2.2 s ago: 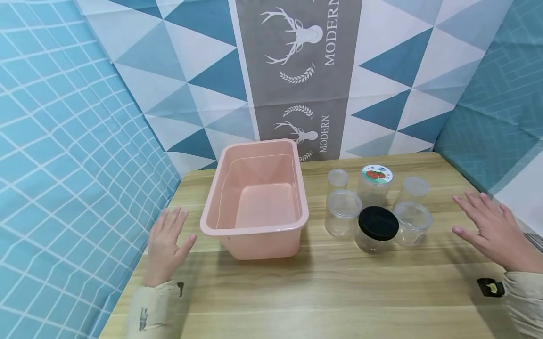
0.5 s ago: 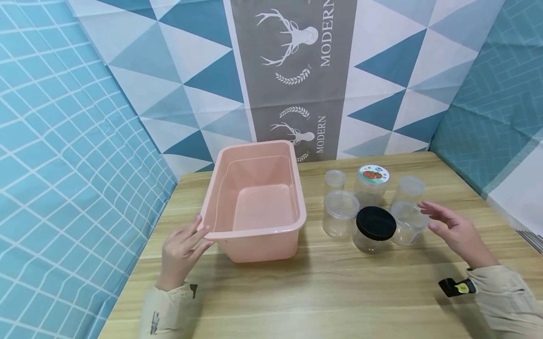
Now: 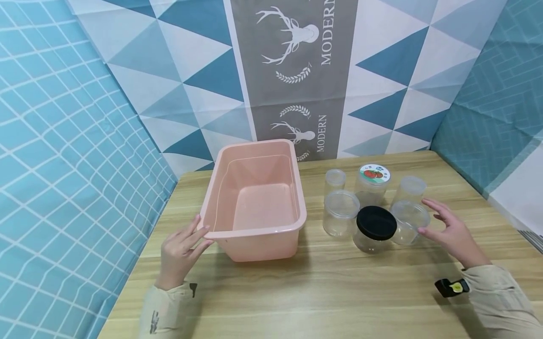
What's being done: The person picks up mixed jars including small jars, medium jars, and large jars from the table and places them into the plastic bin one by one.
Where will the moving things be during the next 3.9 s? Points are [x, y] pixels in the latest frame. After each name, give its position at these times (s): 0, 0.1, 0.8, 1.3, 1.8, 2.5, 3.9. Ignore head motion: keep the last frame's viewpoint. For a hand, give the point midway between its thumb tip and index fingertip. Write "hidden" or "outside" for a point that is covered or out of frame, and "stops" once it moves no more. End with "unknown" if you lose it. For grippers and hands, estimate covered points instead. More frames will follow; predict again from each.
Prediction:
right hand: [419, 213] [418, 215] [418, 214] [414, 215] [412, 215] [409, 219] [405, 220]

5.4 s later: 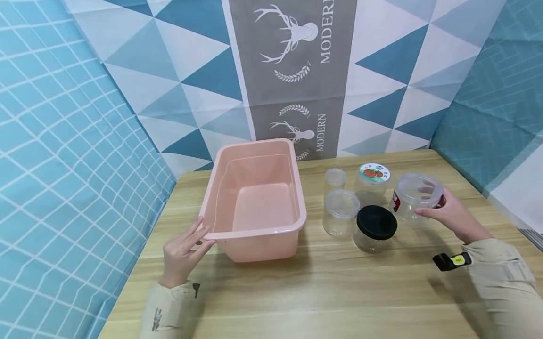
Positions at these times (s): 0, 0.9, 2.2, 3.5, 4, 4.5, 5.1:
clear plastic jar with clear lid and printed label: [415, 200] [416, 191] [422, 176] [412, 164] [400, 163] [393, 163] [382, 168]
right hand: [418, 195] [421, 189] [427, 173] [413, 165] [401, 166] [391, 165] [380, 171]

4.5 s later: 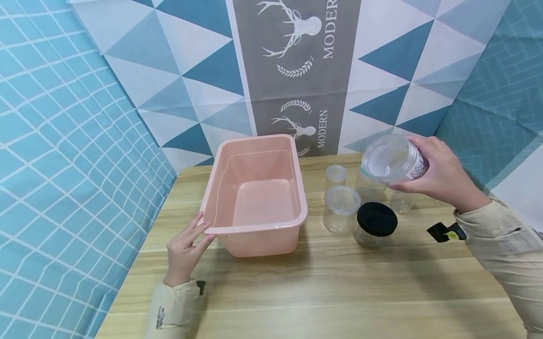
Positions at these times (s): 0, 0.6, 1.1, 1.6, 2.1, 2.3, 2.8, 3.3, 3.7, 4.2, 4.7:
clear plastic jar with clear lid and printed label: [395, 161] [384, 166] [366, 168] [349, 166] [332, 167] [328, 166] [316, 167] [297, 169] [284, 171] [273, 176] [266, 184]
right hand: [394, 163] [383, 168] [366, 170] [347, 169] [330, 168] [325, 167] [313, 167] [294, 171] [279, 173] [264, 178] [252, 185]

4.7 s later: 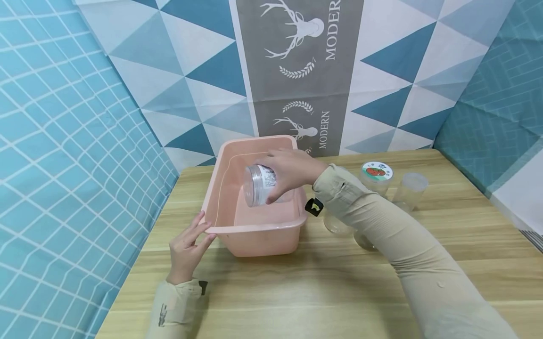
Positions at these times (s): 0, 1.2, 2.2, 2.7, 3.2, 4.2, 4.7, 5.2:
clear plastic jar with clear lid and printed label: [267, 185] [261, 192] [258, 197] [257, 197] [254, 224] stops
right hand: [253, 185] [248, 196] [245, 201] [243, 200] [240, 195] [248, 201] [265, 203] [282, 203]

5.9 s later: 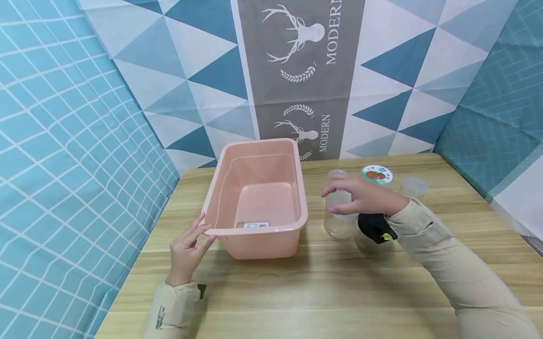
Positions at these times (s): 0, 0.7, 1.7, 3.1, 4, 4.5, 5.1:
right hand: [322, 206] [367, 200] [382, 209] [378, 222] [380, 228] stops

